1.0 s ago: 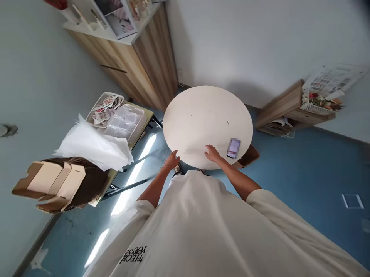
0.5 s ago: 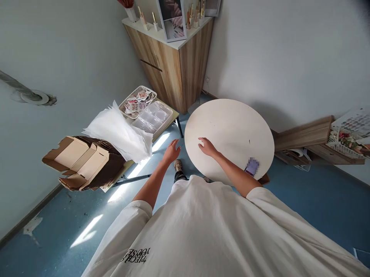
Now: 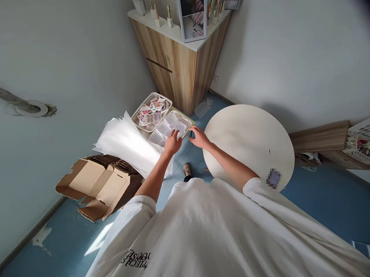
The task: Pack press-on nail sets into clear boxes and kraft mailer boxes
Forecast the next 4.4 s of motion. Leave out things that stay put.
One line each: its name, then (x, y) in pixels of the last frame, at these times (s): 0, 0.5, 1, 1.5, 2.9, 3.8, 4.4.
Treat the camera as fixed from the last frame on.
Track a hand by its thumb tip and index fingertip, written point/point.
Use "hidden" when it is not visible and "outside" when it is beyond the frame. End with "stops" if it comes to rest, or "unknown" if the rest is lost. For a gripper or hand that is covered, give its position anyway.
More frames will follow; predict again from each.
small clear plastic hinged box: (182, 129) (179, 130) (202, 130) (238, 157) (239, 158) (237, 154) (240, 152)
left hand: (180, 138)/(180, 131) (178, 136)/(178, 129) (199, 136)/(201, 128) (234, 160)/(234, 152) (232, 161)/(235, 154) (231, 157)/(233, 151) (236, 153)/(235, 149)
right hand: (189, 138)/(188, 131) (183, 136)/(181, 130) (204, 138)/(204, 132) (237, 163)/(237, 157) (238, 163)/(240, 155) (236, 160)/(235, 155) (240, 156)/(236, 155)

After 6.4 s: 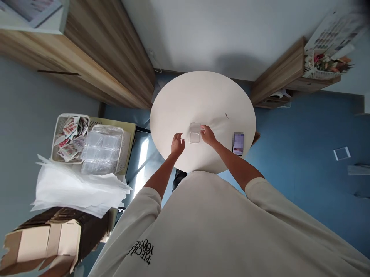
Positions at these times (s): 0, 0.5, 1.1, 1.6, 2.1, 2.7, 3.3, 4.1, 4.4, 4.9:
card of red press-on nails: hidden hidden hidden (56, 132) (58, 134) (70, 112) (175, 118) (209, 136) (201, 137) (197, 137)
left hand: (183, 140)/(184, 133) (150, 136)/(150, 128) (80, 143)/(79, 136) (75, 138)/(68, 130) (74, 138)/(71, 130) (91, 123)/(88, 113) (176, 129)/(175, 117) (195, 141)/(195, 132) (192, 142)/(191, 133) (192, 140)/(192, 133)
right hand: (202, 131)/(199, 127) (165, 128)/(160, 124) (100, 134)/(97, 133) (77, 129)/(75, 127) (77, 133)/(72, 130) (96, 117)/(90, 114) (185, 123)/(181, 118) (213, 138)/(213, 135) (205, 139)/(204, 136) (203, 137)/(201, 136)

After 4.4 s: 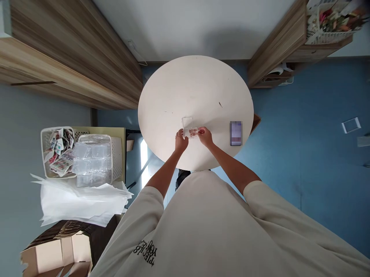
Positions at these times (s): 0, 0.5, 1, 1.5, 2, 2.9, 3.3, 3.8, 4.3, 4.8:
left hand: (186, 138)/(184, 129) (186, 137)/(185, 129) (185, 135)/(185, 128) (183, 128)/(181, 121) (182, 121)/(182, 118) (184, 137)/(186, 129) (185, 143)/(190, 136) (186, 143)/(191, 134) (180, 144)/(182, 134) (147, 167)/(146, 155)
right hand: (199, 134)/(198, 130) (197, 132)/(195, 130) (194, 130)/(195, 128) (197, 124)/(195, 120) (195, 119)/(195, 116) (197, 132)/(194, 129) (198, 140)/(192, 135) (197, 140)/(191, 134) (194, 138)/(187, 134) (154, 157)/(148, 156)

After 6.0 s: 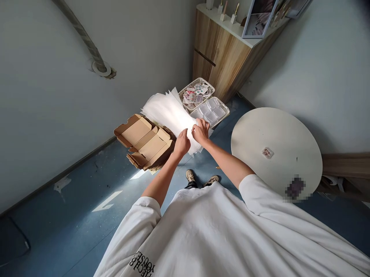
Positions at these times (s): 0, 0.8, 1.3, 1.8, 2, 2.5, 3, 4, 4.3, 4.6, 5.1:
small clear plastic hinged box: (268, 153) (268, 153) (268, 153) (268, 153) (267, 153) (265, 153) (268, 153) (261, 155) (259, 152) (261, 154) (259, 149)
card of red press-on nails: (268, 153) (268, 153) (268, 153) (268, 153) (267, 153) (265, 153) (268, 153) (261, 155) (259, 152) (261, 154) (259, 149)
white foam wrapping sheet: (171, 117) (215, 125) (241, 144) (242, 153) (240, 152) (240, 151) (241, 149) (259, 142) stops
left hand: (186, 139)/(188, 129) (229, 136)/(231, 128) (251, 154)/(252, 148) (249, 162)/(250, 155) (247, 162)/(249, 155) (246, 160)/(249, 155) (247, 157)/(251, 153) (251, 152)/(257, 148) (252, 153)/(257, 147) (257, 156)/(262, 150) (256, 153)/(260, 146)
right hand: (193, 130)/(191, 130) (251, 133)/(251, 134) (275, 155)/(274, 155) (274, 160)/(271, 158) (269, 156)/(269, 153) (263, 157)/(265, 151) (266, 157)/(269, 151) (260, 161)/(262, 152) (261, 158)/(261, 150) (260, 165)/(259, 161) (262, 165)/(258, 164)

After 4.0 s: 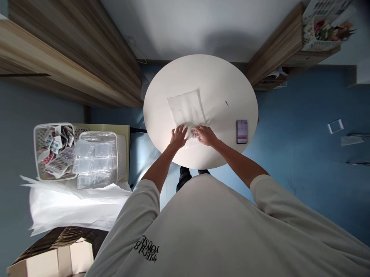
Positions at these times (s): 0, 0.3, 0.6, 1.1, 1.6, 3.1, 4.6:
white foam wrapping sheet: (188, 115) (187, 115) (187, 115) (187, 115) (189, 117) (190, 117) (190, 127)
left hand: (185, 139)/(188, 128) (186, 141)/(186, 129) (192, 138)/(192, 126) (189, 136)/(188, 125) (191, 144)/(190, 134) (186, 138)/(189, 129) (188, 140)/(188, 134)
right hand: (199, 138)/(194, 128) (197, 136)/(192, 128) (202, 142)/(199, 139) (203, 142)/(200, 143) (199, 136)/(197, 135) (193, 137)/(189, 134) (195, 135)/(194, 136)

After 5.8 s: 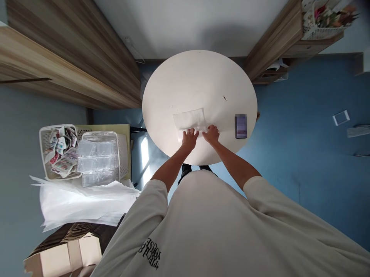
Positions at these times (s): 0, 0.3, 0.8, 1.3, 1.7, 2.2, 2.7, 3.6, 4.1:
left hand: (195, 141)/(199, 132) (195, 141)/(198, 131) (189, 138)/(192, 125) (179, 137)/(175, 133) (181, 138)/(178, 138) (180, 140)/(180, 138) (189, 137)/(188, 133) (190, 144)/(194, 136) (187, 141)/(191, 130)
right hand: (203, 132)/(207, 129) (204, 133)/(205, 132) (195, 135)/(194, 131) (192, 136)/(189, 133) (189, 137)/(189, 132) (189, 137)/(189, 132) (193, 136)/(189, 133) (198, 139)/(191, 133) (196, 140)/(190, 132)

